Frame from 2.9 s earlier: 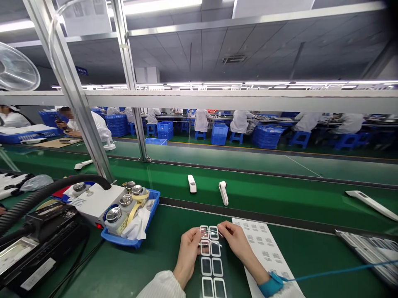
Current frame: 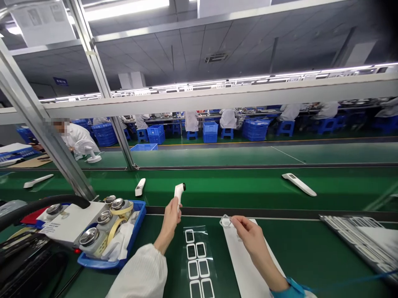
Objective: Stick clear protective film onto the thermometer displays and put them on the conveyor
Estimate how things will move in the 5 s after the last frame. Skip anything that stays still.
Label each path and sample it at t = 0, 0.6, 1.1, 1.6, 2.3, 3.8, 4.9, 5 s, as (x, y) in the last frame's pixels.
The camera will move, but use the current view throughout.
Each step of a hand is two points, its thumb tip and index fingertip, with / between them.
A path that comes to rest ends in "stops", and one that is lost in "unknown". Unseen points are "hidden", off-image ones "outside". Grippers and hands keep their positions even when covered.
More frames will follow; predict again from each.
white infrared thermometer: hidden (216, 286) (212, 287) (209, 288) outside (254, 290) (227, 287) (225, 288)
white-framed clear display film: (226, 221) (228, 248) (215, 258) (214, 258) (220, 270) (246, 267) (224, 255) (222, 257)
right hand: (232, 217)/(230, 221) (234, 241)/(235, 251) (220, 247)/(221, 258) (224, 262)/(214, 252) (227, 269)/(217, 249) outside (234, 269)/(240, 286) (227, 256)/(231, 269)

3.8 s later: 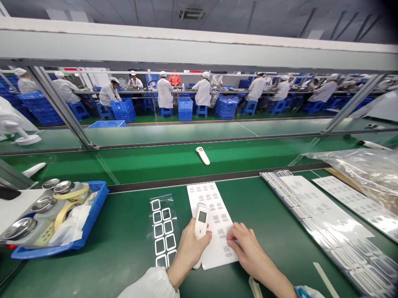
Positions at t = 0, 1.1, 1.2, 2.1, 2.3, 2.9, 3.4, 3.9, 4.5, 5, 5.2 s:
white infrared thermometer: (200, 232) (142, 258) (143, 254) (154, 233) (157, 233) (156, 235) (147, 244) (107, 212) (169, 151) (107, 160) (107, 160)
white infrared thermometer: (203, 156) (203, 156) (203, 156) (203, 156) (203, 156) (203, 156) (203, 156) (203, 156) (140, 160) (138, 194) (142, 198)
white-framed clear display film: (202, 217) (183, 212) (182, 214) (183, 215) (184, 215) (184, 215) (185, 216) (178, 203) (184, 157) hidden hidden
left hand: (210, 232)/(207, 226) (192, 242)/(190, 222) (190, 242)/(189, 220) (189, 227)/(190, 222) (187, 223)/(189, 220) (184, 218)/(188, 219) (186, 220)/(191, 221) (159, 191)/(164, 202) (142, 159)/(137, 157) (145, 193)/(140, 192) (150, 197)/(143, 196)
right hand: (232, 238)/(231, 246) (188, 221)/(193, 232) (185, 213)/(187, 222) (184, 207)/(185, 216) (185, 207)/(186, 216) (184, 208)/(186, 217) (181, 212)/(178, 207) (181, 205)/(179, 200) (186, 160)/(189, 159) (171, 193)/(172, 199) (165, 193)/(164, 199)

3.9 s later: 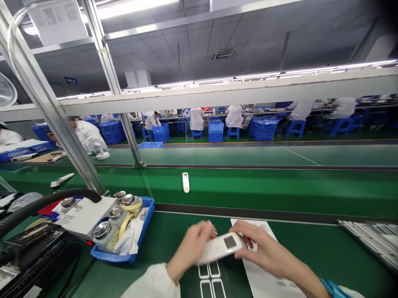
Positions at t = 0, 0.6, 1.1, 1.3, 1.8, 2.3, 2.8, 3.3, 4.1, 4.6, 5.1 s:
white infrared thermometer: (219, 248) (217, 178) (182, 188) stops
white infrared thermometer: (185, 182) (178, 180) (179, 217) (182, 224) (184, 222) (182, 224) (213, 259) (214, 264) (230, 277) (256, 284) (256, 284)
clear strip of white-framed display films: (209, 270) (209, 270) (209, 270) (209, 270) (205, 266) (202, 267) stops
white-framed clear display film: (230, 242) (225, 185) hidden hidden hidden hidden hidden hidden hidden hidden hidden
white-framed clear display film: (199, 235) (199, 235) (199, 235) (199, 235) (199, 234) (212, 238) (216, 238) (218, 240) (227, 250) (247, 258) (247, 258)
left hand: (208, 221)/(211, 235) (181, 180)/(177, 178) (188, 219)/(183, 216) (193, 224)/(186, 221) (194, 224)/(187, 219) (192, 229)/(186, 224) (227, 259)/(220, 248) (214, 241)/(221, 251) (237, 257)/(232, 268) (258, 266)/(252, 270) (258, 265)/(253, 271)
right hand: (235, 245)/(231, 237) (228, 187)/(231, 187) (217, 226)/(218, 234) (209, 224)/(208, 231) (204, 227)/(204, 235) (221, 232)/(224, 243) (224, 228)/(228, 241) (225, 230)/(226, 241) (268, 242)/(267, 246) (275, 251)/(271, 254) (275, 251)/(272, 254)

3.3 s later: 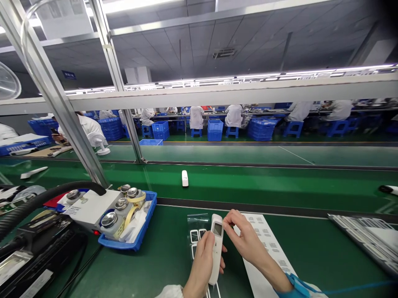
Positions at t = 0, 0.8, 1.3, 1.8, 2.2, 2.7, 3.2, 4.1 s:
white infrared thermometer: (216, 247) (247, 262) (273, 264) (272, 260) (269, 262) (262, 260) (256, 255) (261, 257)
white-framed clear display film: (218, 229) (226, 238) (243, 245) (244, 245) (243, 246) (242, 244) (238, 241) (240, 244)
left hand: (215, 229)/(220, 239) (236, 242)/(231, 253) (254, 251)/(249, 256) (254, 250)/(249, 256) (254, 252)/(248, 257) (252, 250)/(247, 253) (251, 267)/(245, 246) (251, 260)/(249, 252)
right hand: (224, 220)/(226, 230) (264, 231)/(262, 235) (270, 240)/(266, 243) (269, 240)/(267, 243) (269, 238)/(268, 245) (271, 233)/(274, 242) (244, 236)/(246, 248) (245, 236)/(247, 247)

